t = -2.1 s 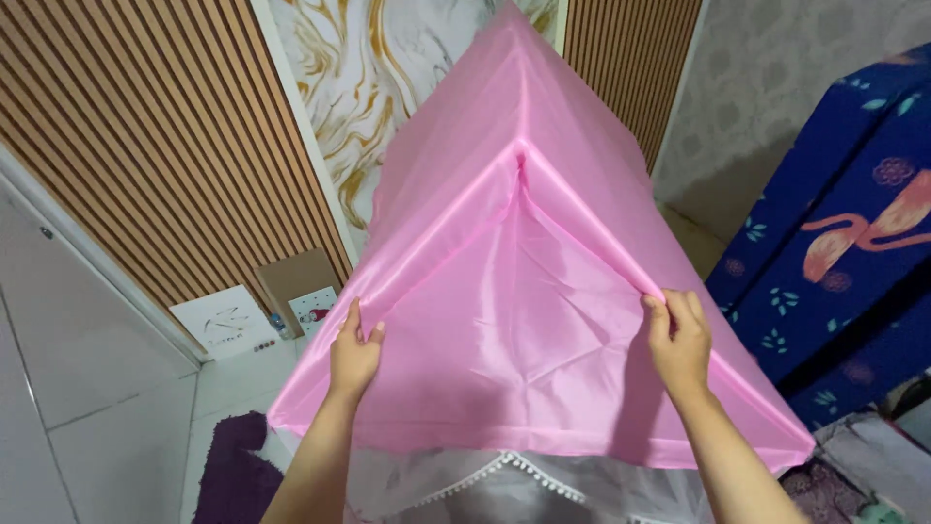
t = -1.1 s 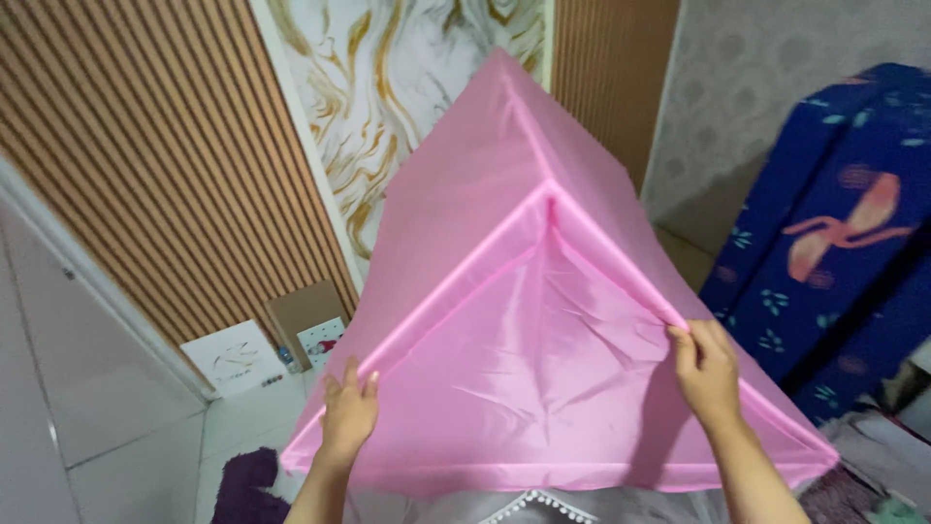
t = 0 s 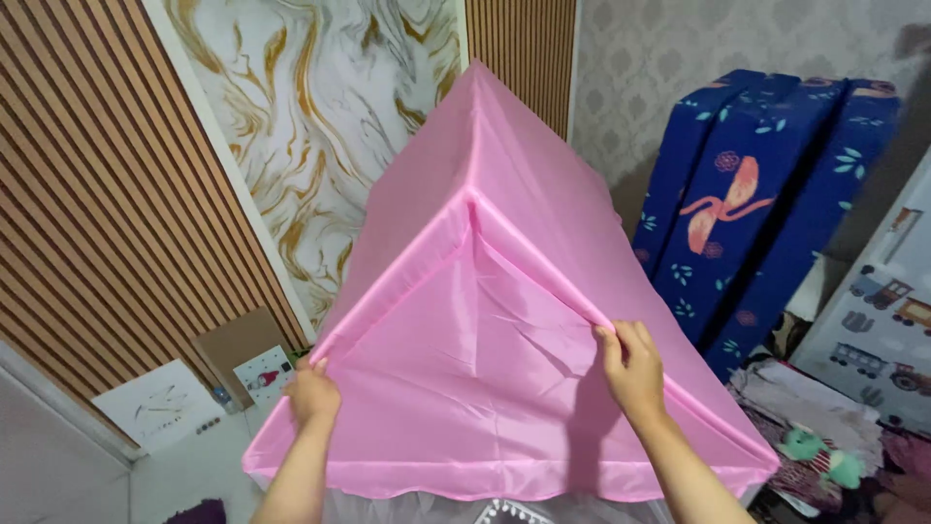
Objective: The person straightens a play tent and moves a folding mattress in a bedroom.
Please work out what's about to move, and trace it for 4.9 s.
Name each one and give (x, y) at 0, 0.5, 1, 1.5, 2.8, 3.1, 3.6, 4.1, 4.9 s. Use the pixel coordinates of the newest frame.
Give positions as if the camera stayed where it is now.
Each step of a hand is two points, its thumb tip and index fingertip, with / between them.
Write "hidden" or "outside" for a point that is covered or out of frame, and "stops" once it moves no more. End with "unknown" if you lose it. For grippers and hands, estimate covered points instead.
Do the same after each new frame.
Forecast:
pink play tent: (483, 313) (463, 281) (435, 249) (443, 225) (415, 193) (404, 195) (392, 210) (399, 205) (457, 194)
left hand: (321, 361)/(311, 362) (333, 319)/(322, 316) (315, 275)/(307, 271) (328, 241)/(327, 238) (336, 217)/(342, 206) (333, 215)/(337, 204) (329, 218)/(336, 206) (336, 203)/(341, 191) (361, 196)/(363, 189)
right hand: (601, 329)/(601, 330) (555, 311)/(559, 312) (498, 278)/(503, 280) (477, 260)/(482, 264) (459, 234)/(466, 236) (456, 242)/(462, 244) (412, 256)/(421, 258) (422, 237)/(430, 240) (461, 211)/(465, 216)

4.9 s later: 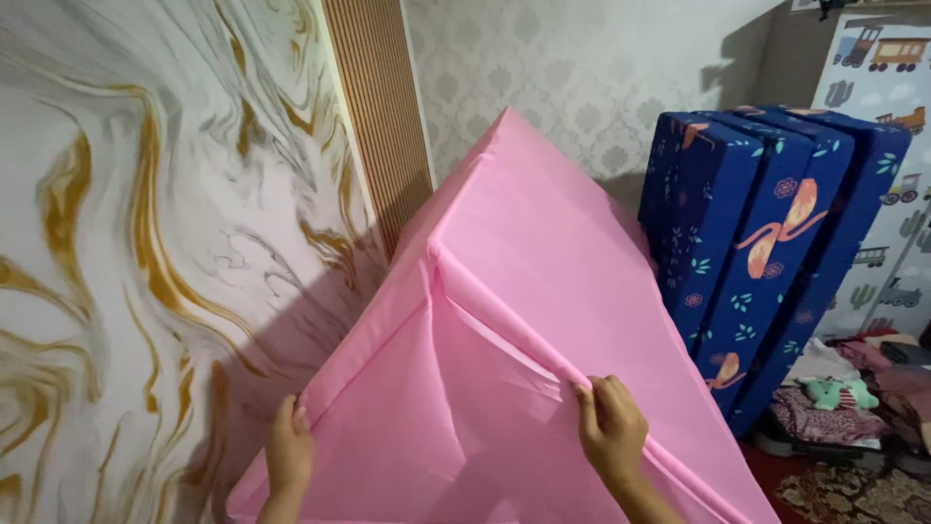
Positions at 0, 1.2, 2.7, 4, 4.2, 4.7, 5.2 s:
pink play tent: (502, 349) (484, 314) (495, 291) (497, 284) (494, 285) (493, 292) (493, 294)
left hand: (299, 407)/(291, 394) (336, 334)/(335, 324) (367, 308)/(363, 300) (375, 304)/(370, 295) (383, 300)/(375, 285) (390, 289)/(390, 276) (388, 290)/(388, 276)
right hand: (582, 384)/(585, 387) (569, 318)/(572, 320) (559, 280)/(563, 287) (563, 279)/(565, 284) (560, 279)/(563, 284) stops

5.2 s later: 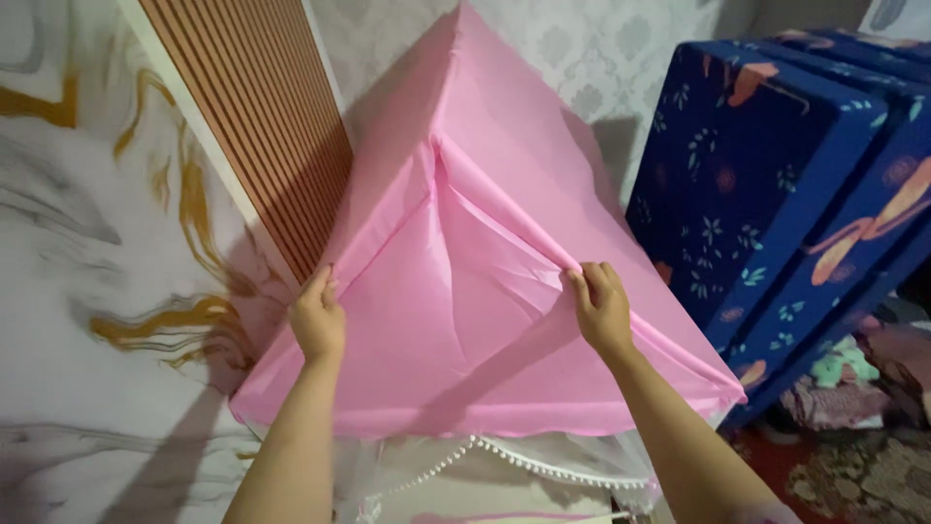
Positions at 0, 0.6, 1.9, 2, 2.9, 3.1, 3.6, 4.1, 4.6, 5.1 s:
pink play tent: (468, 269) (465, 270) (475, 267) (478, 269) (463, 299) stops
left hand: (327, 285)/(325, 265) (328, 290)/(328, 272) (336, 287)/(333, 269) (335, 287)/(333, 269) (358, 308)/(341, 268) (360, 348)/(334, 308) outside (471, 489)/(472, 479) (628, 465)/(628, 451) (725, 315)/(720, 299)
right hand: (571, 271)/(571, 277) (569, 269)/(568, 273) (575, 270)/(574, 276) (576, 270)/(575, 277) (606, 296)/(622, 261) (616, 342)/(632, 308) (681, 523)/(671, 508) (685, 508)/(672, 480) (847, 481)/(820, 453) (846, 324)/(835, 300)

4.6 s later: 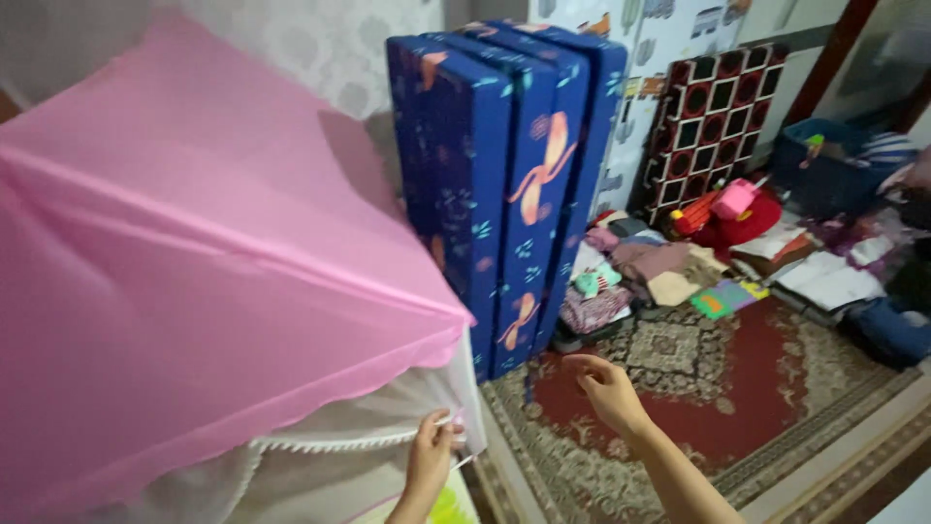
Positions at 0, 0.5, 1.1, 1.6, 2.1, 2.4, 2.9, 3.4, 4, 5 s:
blue flamingo-print folding mattress: (509, 189) (509, 189) (509, 189) (546, 117) (541, 124) (555, 122) (603, 129) (670, 159) (709, 168) (688, 170)
left hand: (448, 424)/(448, 412) (480, 271)/(478, 258) (518, 109)/(506, 87) (489, 87)/(465, 82) (480, 114)/(447, 93) (498, 123)/(457, 97) (544, 156)/(496, 117) (636, 211)/(598, 172) (695, 223)/(647, 183) (647, 183)/(606, 152)
right hand: (581, 375)/(566, 360) (566, 254)/(558, 237) (579, 114)/(577, 95) (587, 72)/(602, 48) (570, 92)/(577, 61) (594, 96)/(598, 64) (654, 122)/(658, 86) (731, 171)/(726, 139) (775, 164)/(762, 131) (704, 110)/(707, 98)

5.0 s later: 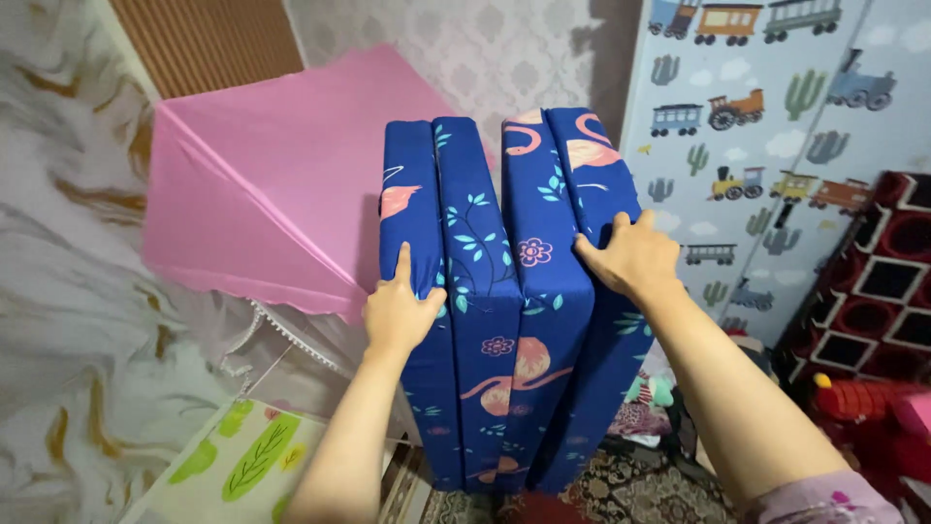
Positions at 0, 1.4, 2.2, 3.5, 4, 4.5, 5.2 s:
blue flamingo-print folding mattress: (509, 298) (570, 361) (571, 379) (565, 359) (539, 377) (545, 415) (517, 457)
left hand: (437, 291)/(398, 240) (516, 484)/(451, 406) outside/(458, 464) (532, 461)/(400, 422) (484, 441)/(347, 444) (477, 503)/outside outside
right hand: (578, 237)/(619, 222) (681, 377)/(664, 308) (692, 372)/(665, 308) (641, 329)/(664, 253) (669, 396)/(701, 304) (674, 401)/(710, 300) (687, 435)/(660, 342)

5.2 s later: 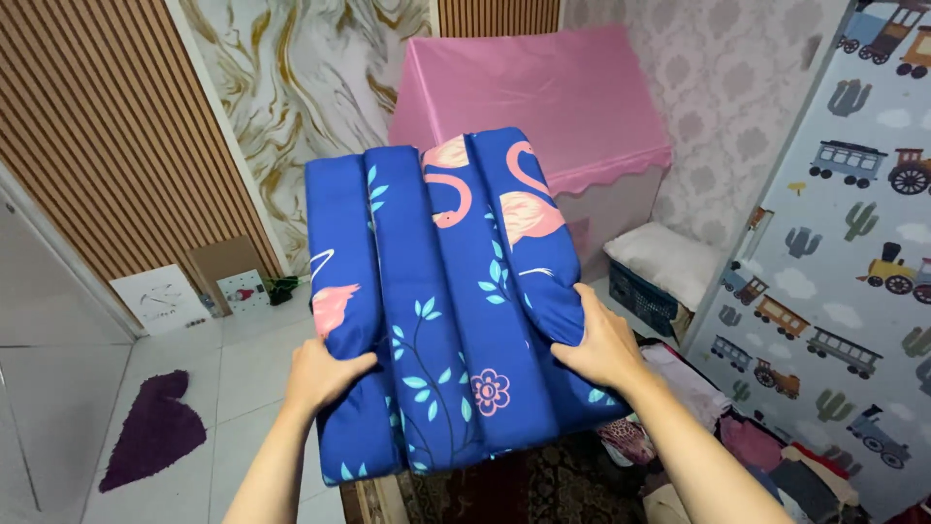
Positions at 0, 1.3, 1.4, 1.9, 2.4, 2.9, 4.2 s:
blue flamingo-print folding mattress: (451, 306) (288, 333) (273, 336) (253, 340) (262, 284) (298, 247) (303, 242)
left hand: (372, 359)/(335, 352) (215, 392)/(174, 419) (205, 406)/(157, 437) (168, 398)/(56, 455) (169, 307)/(96, 319) (199, 250)/(147, 244) (183, 228)/(151, 222)
right hand: (557, 347)/(581, 282) (373, 277)/(367, 210) (359, 276)/(348, 212) (306, 243)/(282, 192) (315, 208)/(308, 160) (365, 199)/(360, 162) (349, 193)/(366, 149)

